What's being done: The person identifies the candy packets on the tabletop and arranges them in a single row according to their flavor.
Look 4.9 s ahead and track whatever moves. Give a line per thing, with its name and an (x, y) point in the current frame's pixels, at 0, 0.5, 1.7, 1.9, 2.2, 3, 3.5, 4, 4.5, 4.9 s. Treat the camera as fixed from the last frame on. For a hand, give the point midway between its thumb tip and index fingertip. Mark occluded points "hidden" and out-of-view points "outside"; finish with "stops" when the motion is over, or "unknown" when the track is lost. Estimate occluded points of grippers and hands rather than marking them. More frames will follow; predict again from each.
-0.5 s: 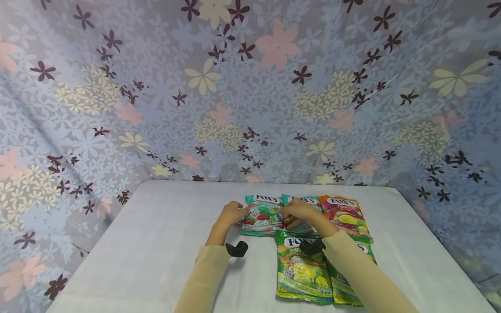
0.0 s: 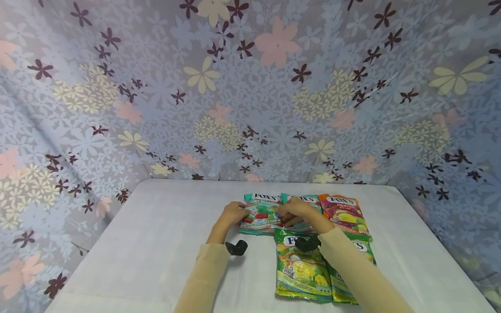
teal Fox's mint candy packet: (261, 214) (259, 213) (264, 203) (266, 205) (267, 207) (241, 211) (218, 212) (210, 210) stops
left hand: (254, 209) (253, 208) (256, 197) (258, 198) (259, 201) (234, 205) (210, 208) (202, 207) stops
right hand: (284, 210) (284, 206) (288, 197) (291, 200) (292, 202) (265, 205) (242, 206) (232, 205) stops

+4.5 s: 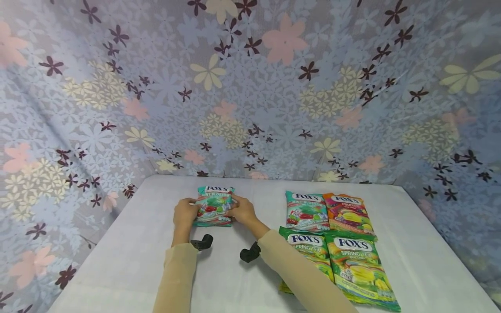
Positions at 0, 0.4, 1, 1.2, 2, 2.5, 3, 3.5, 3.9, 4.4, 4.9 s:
left hand: (205, 203) (205, 203) (206, 203) (205, 204) (226, 190) (256, 193) (273, 201) (282, 204) (289, 205) (297, 209) (295, 206)
right hand: (235, 203) (235, 204) (236, 204) (236, 205) (250, 196) (285, 194) (315, 198) (325, 201) (327, 205) (326, 207) (326, 202)

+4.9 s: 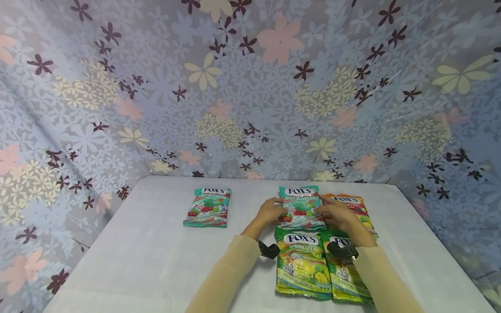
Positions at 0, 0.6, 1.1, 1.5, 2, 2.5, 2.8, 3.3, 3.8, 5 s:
teal Fox's mint candy packet: (301, 208) (296, 202) (290, 202) (283, 204) (280, 206) (279, 206) (278, 207) (269, 209) (254, 209) (245, 209)
left hand: (291, 206) (287, 199) (280, 199) (274, 201) (271, 202) (269, 203) (268, 204) (259, 205) (245, 206) (232, 205)
right hand: (322, 202) (319, 197) (314, 194) (308, 196) (303, 201) (301, 203) (300, 203) (290, 205) (275, 206) (264, 206)

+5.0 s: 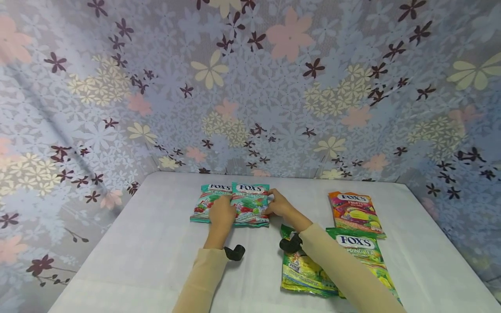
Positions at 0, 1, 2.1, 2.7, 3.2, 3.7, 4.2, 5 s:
green Fox's Spring Tea packet: (304, 265) (304, 265) (304, 265) (304, 265) (304, 265) (310, 259) (309, 258) (304, 252)
left hand: (238, 201) (239, 203) (259, 207) (288, 236) (293, 243) (294, 246) (295, 246) (291, 237)
right hand: (270, 202) (271, 200) (289, 199) (318, 221) (333, 237) (335, 245) (332, 244) (327, 237)

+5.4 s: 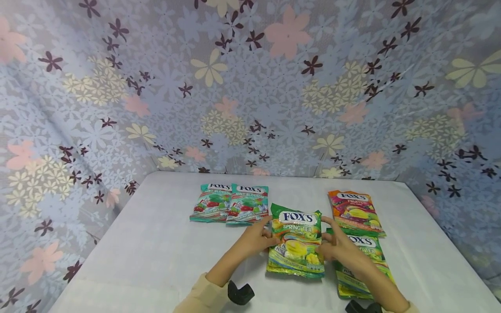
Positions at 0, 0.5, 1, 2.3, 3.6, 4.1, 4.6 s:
green Fox's Spring Tea packet: (296, 241) (294, 235) (292, 234) (291, 221) (286, 208) stops
left hand: (283, 226) (280, 222) (279, 221) (280, 209) (278, 198) stops
right hand: (322, 230) (319, 224) (319, 222) (316, 210) (308, 200) stops

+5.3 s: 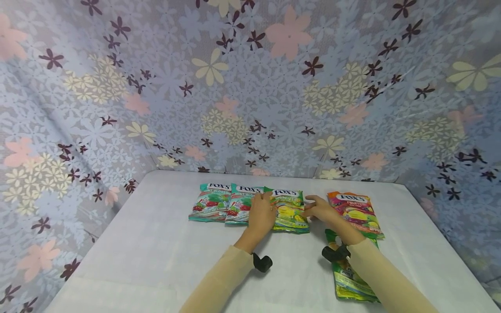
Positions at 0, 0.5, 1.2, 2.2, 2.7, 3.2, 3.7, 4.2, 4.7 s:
green Fox's Spring Tea packet: (355, 270) (355, 270) (355, 270) (360, 267) (358, 268) (350, 270) (344, 262) (332, 249) (317, 241)
left hand: (280, 198) (307, 220) (329, 250) (341, 259) (339, 259) (334, 257) (328, 246) (316, 232) (301, 226)
right hand: (309, 205) (320, 208) (353, 224) (381, 249) (379, 252) (378, 255) (372, 247) (358, 233) (343, 225)

